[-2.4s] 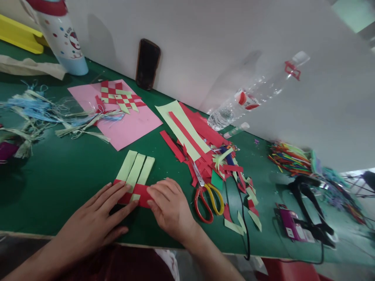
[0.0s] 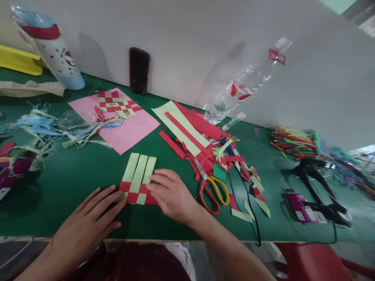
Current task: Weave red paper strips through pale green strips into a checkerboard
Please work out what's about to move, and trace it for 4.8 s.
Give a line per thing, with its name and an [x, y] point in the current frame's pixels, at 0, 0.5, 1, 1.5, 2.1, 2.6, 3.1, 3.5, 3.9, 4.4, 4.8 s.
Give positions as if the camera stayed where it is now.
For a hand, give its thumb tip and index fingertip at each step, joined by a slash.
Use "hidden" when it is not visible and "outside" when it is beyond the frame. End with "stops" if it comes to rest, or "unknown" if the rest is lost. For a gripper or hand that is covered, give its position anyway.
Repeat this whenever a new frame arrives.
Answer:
left hand: [119, 217]/[128, 199] [146, 191]/[154, 174] [142, 189]/[151, 176] [144, 195]/[148, 169] [150, 196]/[160, 179] [149, 197]/[159, 178] [111, 209]/[119, 186] [136, 231]/[141, 207] [141, 233]/[144, 204] stops
right hand: [152, 190]/[146, 186] [151, 227]/[151, 204] [153, 230]/[152, 204] [153, 230]/[152, 205] [151, 224]/[154, 195] [160, 221]/[162, 193] [183, 203]/[180, 186] [157, 204]/[152, 190] [158, 204]/[152, 190] [154, 227]/[149, 206] [157, 229]/[151, 208]

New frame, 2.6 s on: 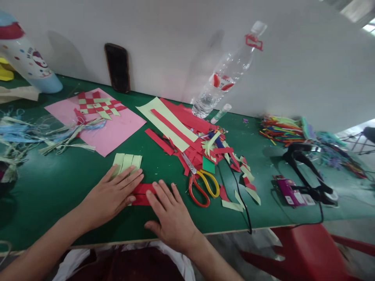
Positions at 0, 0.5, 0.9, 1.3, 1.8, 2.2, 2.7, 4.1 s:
left hand: [135, 196]/[145, 177] [94, 213]/[101, 188] [123, 232]/[127, 207] [128, 233]/[130, 204] [128, 234]/[131, 204] [127, 234]/[130, 204] [111, 224]/[113, 197] [123, 211]/[132, 198]
right hand: [147, 219]/[149, 192] [170, 199]/[167, 182] [144, 202]/[139, 189] [145, 202]/[139, 189] [142, 226]/[136, 206] [145, 228]/[138, 208] [143, 217]/[138, 198] [149, 189]/[146, 183]

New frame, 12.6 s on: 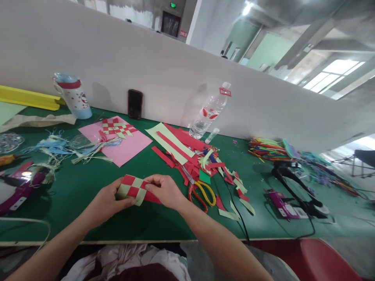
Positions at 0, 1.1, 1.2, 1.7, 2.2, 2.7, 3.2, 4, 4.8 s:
partly woven red and pale green paper piece: [137, 190] [135, 184] [135, 184] [137, 178] [134, 170] [134, 183] [133, 196] [136, 198] [135, 202]
folded red paper strip: [163, 157] [163, 157] [163, 157] [163, 157] [163, 157] [163, 157] [163, 157] [160, 157] [151, 166]
left hand: [136, 197]/[134, 185] [136, 189]/[133, 178] [136, 188]/[133, 178] [129, 178]/[134, 176] [130, 163]/[133, 163] [112, 192]/[129, 187] [112, 215]/[130, 202] [134, 237]/[144, 209] [149, 182]/[148, 171]
right hand: [144, 185]/[140, 185] [142, 189]/[146, 188] [142, 188]/[146, 188] [142, 183]/[147, 182] [145, 169]/[148, 169] [145, 186]/[140, 188] [149, 213]/[146, 197] [168, 162]/[166, 162] [150, 173]/[149, 178]

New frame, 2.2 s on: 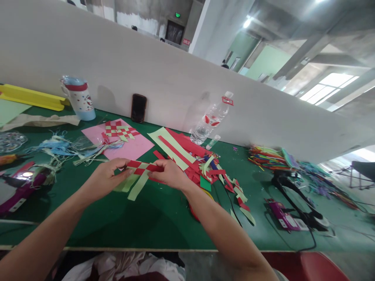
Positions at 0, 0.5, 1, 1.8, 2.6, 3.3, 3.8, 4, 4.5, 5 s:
partly woven red and pale green paper piece: [137, 174] [135, 188] [133, 200] [136, 203] [135, 207] stops
folded red paper strip: [159, 155] [159, 155] [159, 155] [161, 161] [154, 169] [148, 172] [144, 163] [155, 162] [152, 166] [133, 176]
left hand: [134, 168]/[136, 168] [113, 196]/[130, 191] [112, 220]/[130, 207] [133, 245]/[144, 215] [151, 187]/[150, 176] [136, 183]/[137, 172] [135, 179]/[135, 176] [143, 178]/[143, 174] [138, 179]/[142, 173] [125, 174]/[133, 169]
right hand: [148, 174]/[150, 174] [147, 191]/[141, 193] [149, 219]/[147, 203] [170, 167]/[168, 167] [153, 178]/[151, 184] [154, 178]/[161, 166] [143, 190]/[146, 175] [144, 188]/[145, 183] [157, 176]/[160, 166] [139, 172]/[134, 171]

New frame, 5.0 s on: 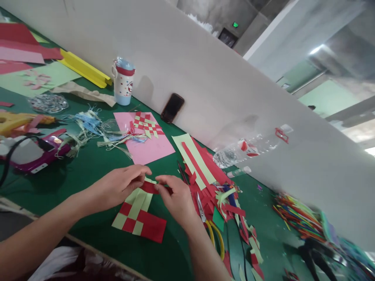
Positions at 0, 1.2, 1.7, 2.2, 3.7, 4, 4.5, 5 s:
folded red paper strip: [151, 188] [150, 195] [150, 197] [152, 189] [145, 192] [147, 194] [147, 189] [142, 201]
left hand: [142, 179]/[150, 176] [137, 180]/[138, 179] [131, 188]/[132, 188] [131, 203]/[131, 202] [132, 190]/[137, 174] [121, 198]/[127, 195] [118, 217]/[123, 219] [117, 217]/[123, 218]
right hand: [157, 183]/[151, 179] [151, 193]/[147, 195] [152, 192]/[147, 195] [158, 192]/[153, 192] [154, 195]/[147, 194] [154, 194]/[147, 191] [154, 189]/[145, 188] [149, 198]/[138, 199]

